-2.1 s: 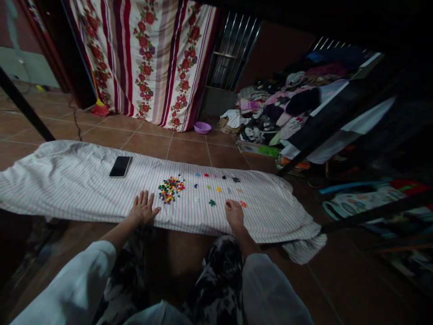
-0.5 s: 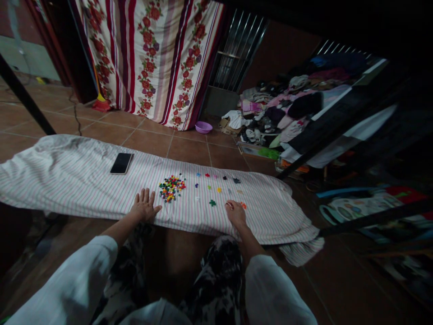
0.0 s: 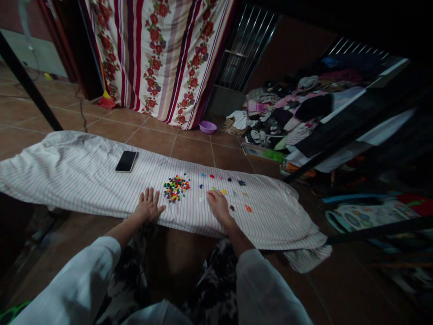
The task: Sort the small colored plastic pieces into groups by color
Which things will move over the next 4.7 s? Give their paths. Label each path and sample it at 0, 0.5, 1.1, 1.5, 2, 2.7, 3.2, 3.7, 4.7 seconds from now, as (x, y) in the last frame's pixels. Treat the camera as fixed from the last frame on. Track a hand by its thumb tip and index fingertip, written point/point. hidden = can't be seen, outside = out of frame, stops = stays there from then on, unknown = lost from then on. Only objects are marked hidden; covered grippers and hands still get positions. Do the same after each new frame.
small purple plastic piece: hidden hidden hidden (178, 188) (201, 183) (203, 187) hidden hidden hidden
right hand: (210, 195)/(206, 194) (182, 193)/(177, 192) (180, 194)/(176, 192) (180, 192)/(176, 192) (203, 185)/(200, 183) (206, 188)/(203, 187) (199, 185)/(195, 185) (187, 190)/(181, 188) (186, 186)/(184, 185)

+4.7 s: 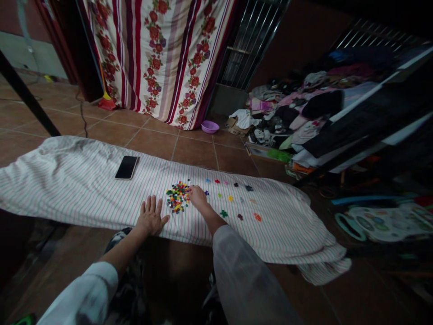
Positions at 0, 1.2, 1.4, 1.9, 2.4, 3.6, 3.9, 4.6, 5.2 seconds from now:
small purple plastic piece: (187, 192) (208, 194) (208, 195) (206, 192) (207, 192) hidden hidden hidden hidden
small green plastic piece: hidden hidden hidden hidden hidden (198, 188) (211, 194) (222, 210) (222, 215)
right hand: (190, 193)/(188, 192) (212, 197)/(208, 194) (211, 198)/(208, 193) (207, 196)/(203, 192) (206, 193)/(204, 190) (199, 191)/(196, 189) (212, 197)/(208, 194) (226, 213)/(220, 209) (220, 216)/(216, 214)

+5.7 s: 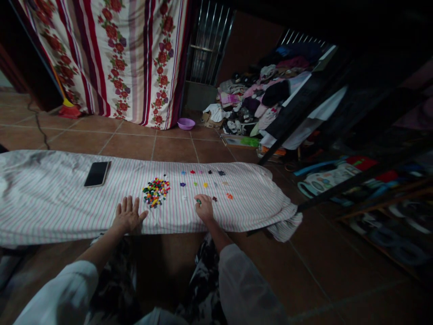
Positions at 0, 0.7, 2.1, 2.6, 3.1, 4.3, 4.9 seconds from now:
small brown plastic piece: hidden hidden hidden (160, 200) (164, 197) (216, 199) (215, 199)
right hand: (199, 205)/(194, 200) (196, 199)/(193, 195) (158, 205)/(157, 204) (162, 203)/(161, 202) (165, 199)/(164, 199) (221, 198)/(215, 197) (219, 202)/(215, 196)

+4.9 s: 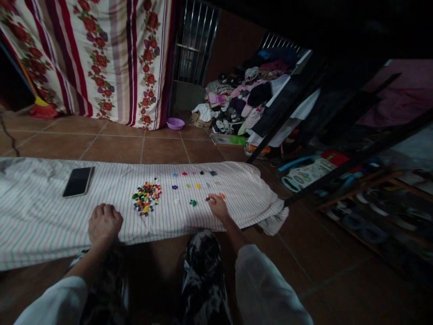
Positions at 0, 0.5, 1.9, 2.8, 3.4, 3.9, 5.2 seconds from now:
small brown plastic piece: hidden hidden hidden (150, 210) (173, 203) (209, 202) (206, 198)
right hand: (212, 202)/(208, 196) (211, 202)/(209, 197) (148, 213)/(142, 214) (152, 214)/(149, 213) (176, 206)/(171, 204) (212, 205)/(208, 202) (208, 200)/(206, 196)

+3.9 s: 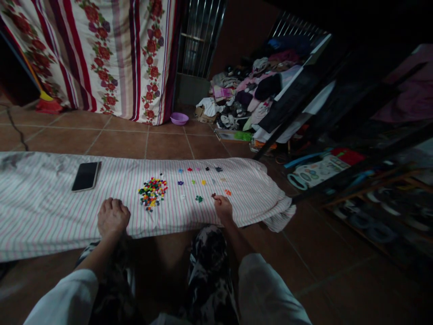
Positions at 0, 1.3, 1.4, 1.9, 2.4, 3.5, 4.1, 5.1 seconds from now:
small gray plastic piece: hidden hidden hidden hidden hidden (157, 192) (181, 187) (215, 181)
right hand: (218, 201)/(214, 198) (214, 196)/(212, 192) (213, 195)/(212, 191) (168, 207)/(162, 207) (145, 204)/(142, 202) (160, 198)/(157, 195) (183, 192)/(179, 188) (218, 182)/(214, 180)

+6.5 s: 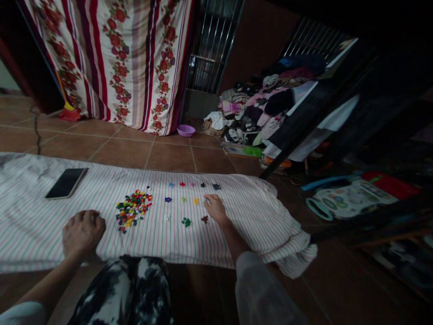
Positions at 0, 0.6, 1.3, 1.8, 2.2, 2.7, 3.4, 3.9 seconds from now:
small colored plastic piece: hidden hidden hidden hidden hidden hidden (140, 205) (154, 203)
right hand: (206, 202)/(203, 197) (209, 202)/(205, 196) (207, 200)/(205, 193) (154, 209)/(149, 209) (137, 215)/(134, 214) (136, 215)/(133, 215) (141, 209)/(140, 209) (155, 207)/(153, 206)

